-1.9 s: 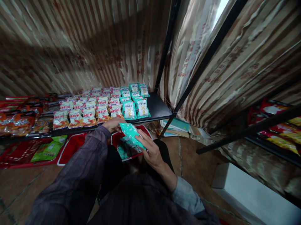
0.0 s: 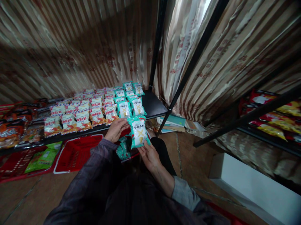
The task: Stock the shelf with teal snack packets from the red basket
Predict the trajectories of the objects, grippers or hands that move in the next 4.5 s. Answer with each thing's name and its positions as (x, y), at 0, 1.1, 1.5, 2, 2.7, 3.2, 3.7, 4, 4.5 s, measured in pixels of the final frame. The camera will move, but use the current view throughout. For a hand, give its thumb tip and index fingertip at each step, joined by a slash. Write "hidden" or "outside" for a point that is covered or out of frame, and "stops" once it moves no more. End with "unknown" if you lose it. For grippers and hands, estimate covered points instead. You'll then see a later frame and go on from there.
teal snack packet: (139, 132) (137, 132) (138, 132) (141, 128) (150, 118) (155, 91) (147, 85) (145, 86) (141, 90)
left hand: (128, 120)/(128, 121) (136, 135)/(135, 131) (136, 135)/(135, 132) (140, 130)/(138, 127) (149, 124)/(146, 119) (152, 98)/(152, 95) unknown
right hand: (144, 140)/(145, 137) (146, 130)/(145, 126) (144, 129)/(144, 127) (148, 131)/(146, 125) (157, 123)/(156, 118) (159, 96)/(160, 91) (152, 88)/(151, 84) (149, 89)/(148, 86) (146, 93)/(145, 89)

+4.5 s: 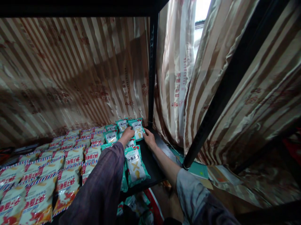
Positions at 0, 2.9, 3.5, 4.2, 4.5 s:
right hand: (143, 134)/(143, 128) (141, 135)/(141, 127) (141, 136)/(142, 127) (145, 138)/(143, 132) (133, 188)/(126, 176)

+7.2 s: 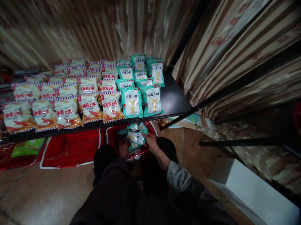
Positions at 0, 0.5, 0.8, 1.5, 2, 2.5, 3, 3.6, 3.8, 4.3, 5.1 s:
teal snack packet: (135, 137) (137, 144) (139, 148) (145, 159) (137, 159) (132, 144) (140, 145) (138, 152) (139, 156) (138, 156) (141, 154)
right hand: (142, 133)/(142, 133) (145, 136)/(144, 136) (146, 136)/(145, 134) (139, 138)/(139, 138) (140, 134)/(136, 127) (137, 165)/(140, 159) (139, 165)/(141, 155) (138, 169)/(141, 169) (139, 172)/(143, 171) (155, 165)/(154, 159) (162, 166)/(161, 161)

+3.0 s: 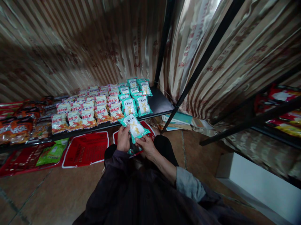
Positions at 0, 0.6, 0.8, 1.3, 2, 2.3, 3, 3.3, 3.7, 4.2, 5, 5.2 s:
teal snack packet: (135, 128) (134, 133) (134, 135) (133, 134) (135, 132) (135, 132) (134, 130) (136, 133) (134, 135) (139, 142) (137, 139) (135, 137)
left hand: (129, 124)/(128, 124) (127, 120)/(126, 118) (129, 123)/(128, 121) (128, 123)/(124, 123) (126, 118)/(124, 119) (125, 121)/(124, 120) (127, 123)/(129, 122) (129, 122)/(133, 122) (131, 123)/(132, 124) (138, 131)/(139, 132) (132, 133)/(132, 130) (131, 133)/(130, 129)
right hand: (135, 139)/(136, 137) (135, 146)/(138, 148) (136, 147)/(139, 149) (145, 138)/(145, 138) (147, 136)/(148, 137) (147, 136)/(147, 136) (142, 144)/(142, 145) (140, 147)/(138, 149) (136, 152)/(134, 151) (143, 127)/(141, 128) (143, 127)/(141, 124) (141, 133)/(139, 131)

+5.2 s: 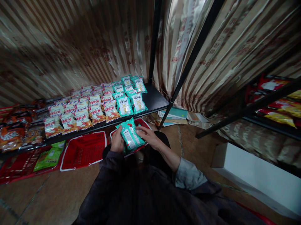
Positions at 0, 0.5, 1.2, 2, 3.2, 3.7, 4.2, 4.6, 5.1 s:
teal snack packet: (131, 135) (132, 133) (133, 131) (132, 131) (133, 135) (133, 134) (134, 127) (138, 122) (150, 116)
left hand: (126, 132)/(125, 128) (125, 124)/(128, 125) (132, 132)/(132, 129) (133, 130)/(130, 129) (126, 125)/(128, 125) (124, 123)/(123, 123) (125, 121)/(126, 121) (136, 134)/(133, 128) (149, 128)/(144, 122)
right hand: (137, 131)/(135, 129) (138, 131)/(135, 131) (138, 128)/(137, 128) (140, 133)/(134, 129) (140, 136)/(138, 128) (141, 137)/(138, 129) (141, 134)/(140, 125) (144, 128)/(144, 121) (155, 122)/(154, 116)

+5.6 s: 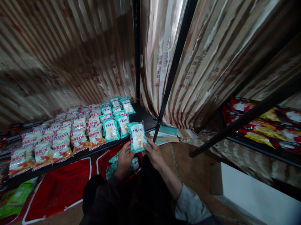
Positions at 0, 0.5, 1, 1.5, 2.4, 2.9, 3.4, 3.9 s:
teal snack packet: (137, 137) (142, 126) (139, 110) (134, 109) (133, 111) stops
left hand: (136, 150)/(132, 142) (140, 137)/(137, 131) (141, 122)/(135, 116) (138, 120)/(132, 115) (137, 122)/(133, 116) (136, 121)/(133, 115) (137, 121)/(133, 115) (140, 125)/(135, 119)
right hand: (143, 144)/(143, 137) (148, 131)/(147, 126) (143, 115)/(143, 111) (138, 114)/(137, 110) (136, 115)/(136, 109) (135, 115)/(134, 109) (134, 114)/(134, 108) (134, 115)/(136, 108)

